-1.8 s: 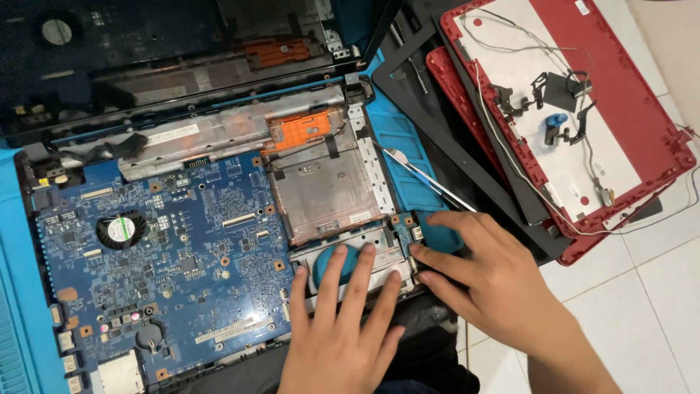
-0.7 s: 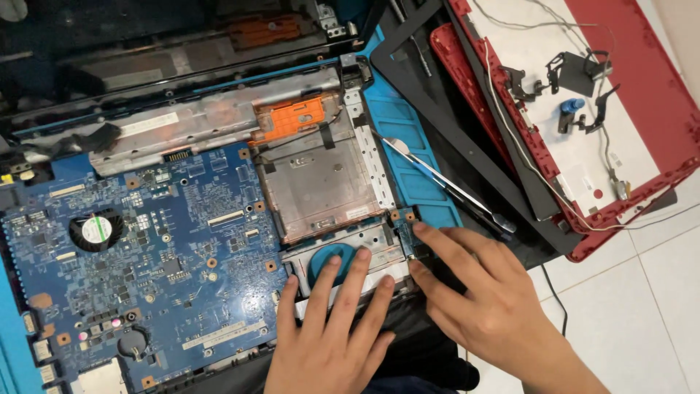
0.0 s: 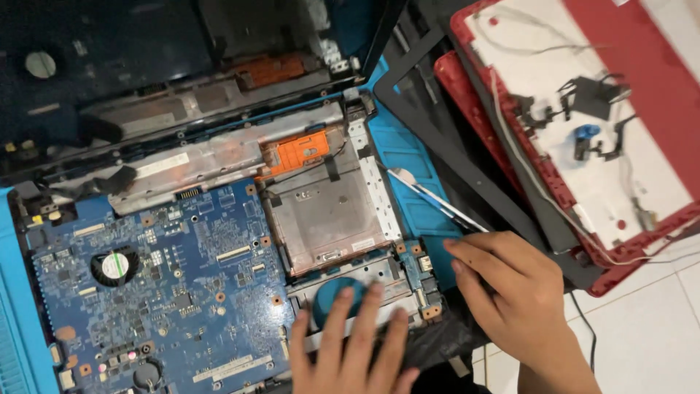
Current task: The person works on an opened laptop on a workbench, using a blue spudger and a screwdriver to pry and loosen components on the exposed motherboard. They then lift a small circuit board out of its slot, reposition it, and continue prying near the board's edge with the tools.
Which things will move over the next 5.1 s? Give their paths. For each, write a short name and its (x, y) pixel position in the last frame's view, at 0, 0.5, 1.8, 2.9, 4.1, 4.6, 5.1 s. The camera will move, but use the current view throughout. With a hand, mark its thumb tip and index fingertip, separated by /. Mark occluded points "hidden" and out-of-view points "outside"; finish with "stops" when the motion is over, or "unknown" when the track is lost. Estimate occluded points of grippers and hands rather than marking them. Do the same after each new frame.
black-handled screwdriver with blue tape: (450, 213) (450, 213) (435, 211) (503, 264) (501, 274) (652, 271) (570, 266)
double-ended metal spudger: (455, 210) (455, 210) (438, 210) (490, 273) (490, 276) (440, 270) (437, 219)
left hand: (416, 369)/(401, 313) (428, 320)/(427, 304) (321, 392)/(323, 378) (472, 355)/(468, 291) (493, 272)/(483, 271) (432, 247)/(438, 242) (431, 187)/(420, 137)
right hand: (456, 262)/(452, 246) (438, 283)/(430, 264) (449, 238)/(453, 224) (497, 272)/(505, 268) (504, 276)/(507, 275) (595, 259)/(572, 281) (567, 270)/(538, 253)

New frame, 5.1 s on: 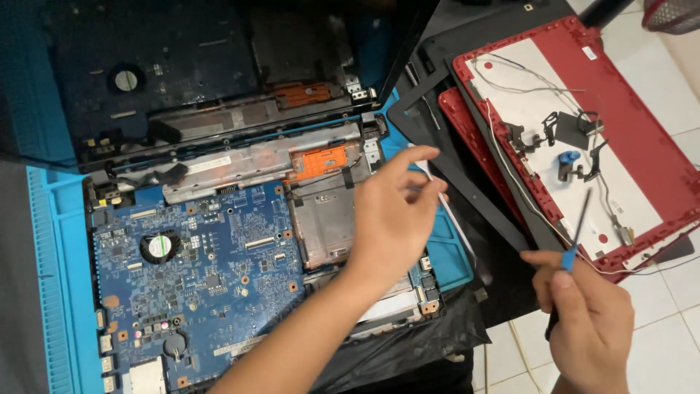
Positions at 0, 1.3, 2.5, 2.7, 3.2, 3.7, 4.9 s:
black-handled screwdriver with blue tape: (565, 268) (442, 230) (369, 239) (369, 237) (364, 248) (355, 257) (369, 259)
left hand: (440, 189)/(431, 147) (336, 222)/(336, 216) (195, 274)/(189, 255) (207, 278)/(203, 263) (216, 280)/(216, 262) (204, 298)/(215, 262) (215, 304)/(222, 278)
right hand: (562, 270)/(536, 256) (462, 241)/(452, 215) (414, 234)/(413, 212) (435, 238)/(438, 219) (420, 234)/(421, 231) (405, 244)/(410, 240) (419, 251)/(422, 246)

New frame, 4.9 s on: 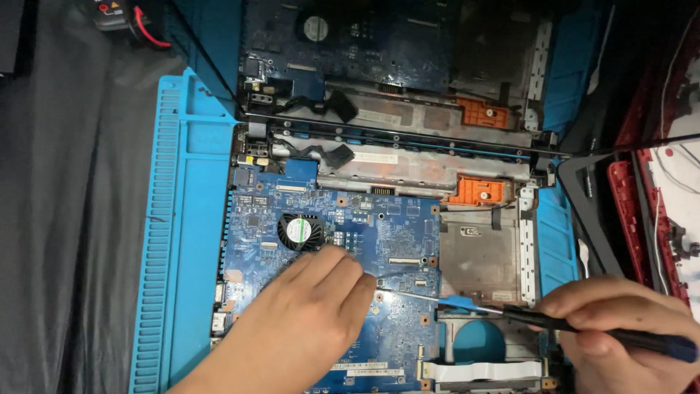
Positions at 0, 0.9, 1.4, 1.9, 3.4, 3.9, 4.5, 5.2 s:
black-handled screwdriver with blue tape: (500, 312) (496, 317) (485, 318) (483, 317) (488, 322) (487, 323) (483, 324) (479, 320)
left hand: (344, 321)/(357, 293) (342, 329)/(347, 303) (337, 329)/(344, 300) (336, 326)/(341, 301) (335, 337)/(336, 309) (336, 333)/(338, 309) (334, 332)/(338, 310) (332, 327)/(338, 311)
right hand: (585, 332)/(578, 323) (579, 333)/(572, 324) (561, 335)/(558, 328) (557, 334)/(555, 325) (559, 334)/(557, 331) (557, 338)/(551, 334) (551, 340)/(548, 328) (550, 340)/(544, 331)

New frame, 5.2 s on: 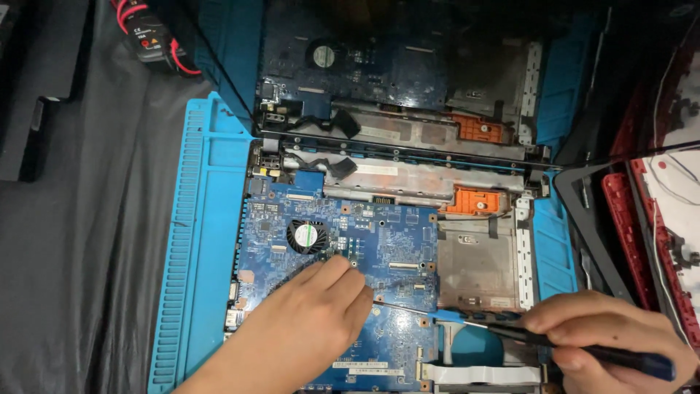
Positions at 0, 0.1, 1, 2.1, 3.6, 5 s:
black-handled screwdriver with blue tape: (488, 326) (491, 327) (493, 322) (506, 330) (482, 333) (607, 343)
left hand: (344, 326)/(350, 311) (344, 328)/(349, 311) (351, 326)/(356, 309) (351, 338)/(372, 310) (348, 339)/(349, 320) (496, 286)/(503, 283)
right hand: (558, 346)/(553, 338) (557, 345)/(553, 336) (561, 335)/(560, 327) (592, 342)/(587, 327) (557, 348)/(557, 338) outside/(680, 381)

